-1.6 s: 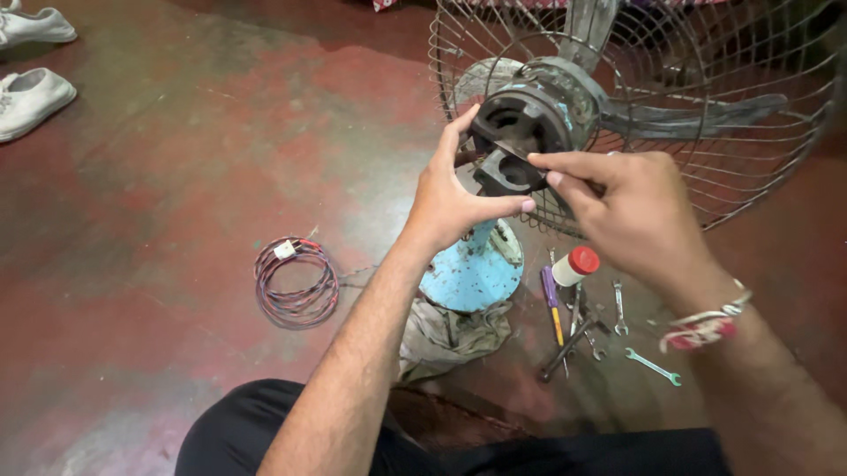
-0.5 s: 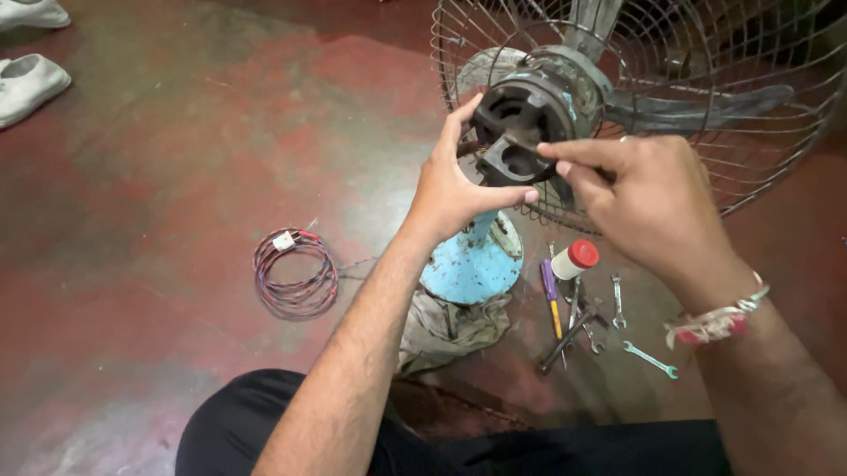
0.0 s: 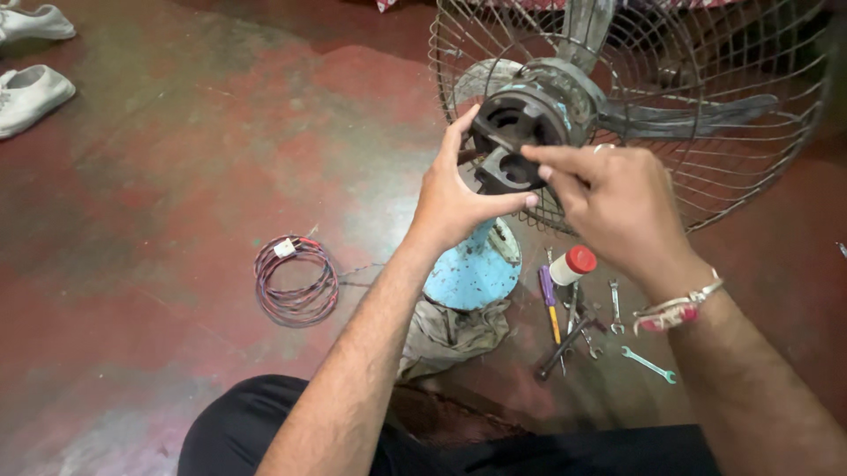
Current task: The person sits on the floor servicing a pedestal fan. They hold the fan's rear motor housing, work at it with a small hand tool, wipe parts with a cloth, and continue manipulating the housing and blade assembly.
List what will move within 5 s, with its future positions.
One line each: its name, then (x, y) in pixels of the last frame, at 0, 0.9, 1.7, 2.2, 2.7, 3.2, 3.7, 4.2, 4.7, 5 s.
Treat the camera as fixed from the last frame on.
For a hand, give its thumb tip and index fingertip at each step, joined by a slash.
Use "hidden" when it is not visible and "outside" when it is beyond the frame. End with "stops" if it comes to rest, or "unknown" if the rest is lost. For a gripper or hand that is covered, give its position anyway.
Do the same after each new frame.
flat metal file: (519, 151) (524, 153) (539, 160) (534, 157) (525, 152) (533, 157) (542, 161) (551, 163) (547, 163) (526, 149)
right hand: (554, 168)/(530, 143) (561, 178)/(534, 155) (572, 183)/(547, 159) (563, 181)/(543, 156) (557, 174)/(535, 155) (562, 181)/(543, 157) (579, 184)/(551, 163) (583, 186)/(558, 163) (581, 177)/(553, 159) (560, 173)/(536, 151)

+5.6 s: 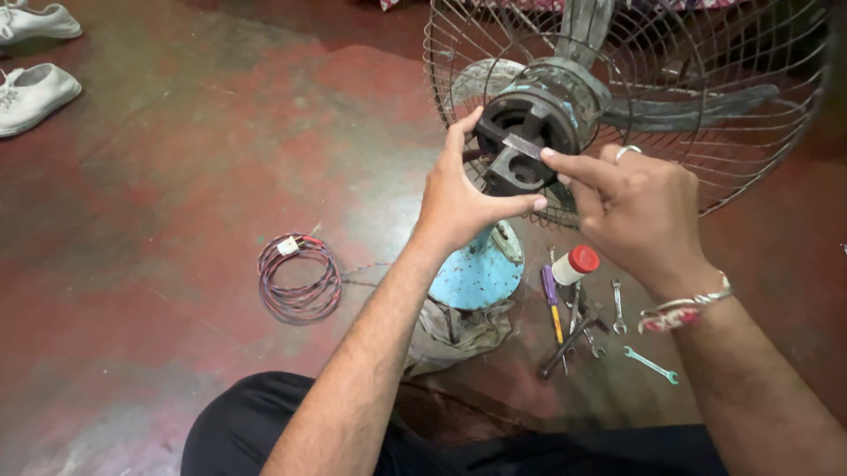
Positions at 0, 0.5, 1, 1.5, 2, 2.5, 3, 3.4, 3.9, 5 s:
flat metal file: (537, 152) (539, 153) (542, 153) (541, 157) (525, 149) (535, 151) (566, 156) (573, 166) (564, 163) (550, 173)
pedestal fan with wire cage: (547, 112) (548, 112) (547, 113) (548, 113) (546, 116) (549, 116) (534, 116) (526, 118) (532, 117) (532, 114)
left hand: (540, 206)/(478, 110) (541, 207)/(480, 111) (545, 206)/(475, 112) (545, 210)/(479, 103) (537, 211)/(483, 113) (542, 211)/(483, 112) (574, 211)/(474, 130) (572, 211)/(464, 129) (571, 210)/(479, 142) (522, 209)/(483, 145)
right hand: (571, 176)/(546, 157) (574, 180)/(547, 153) (575, 183)/(549, 155) (575, 181)/(550, 157) (564, 173)/(535, 152) (567, 177)/(544, 154) (593, 174)/(578, 147) (592, 176)/(596, 167) (580, 184)/(569, 152) (560, 190)/(555, 159)

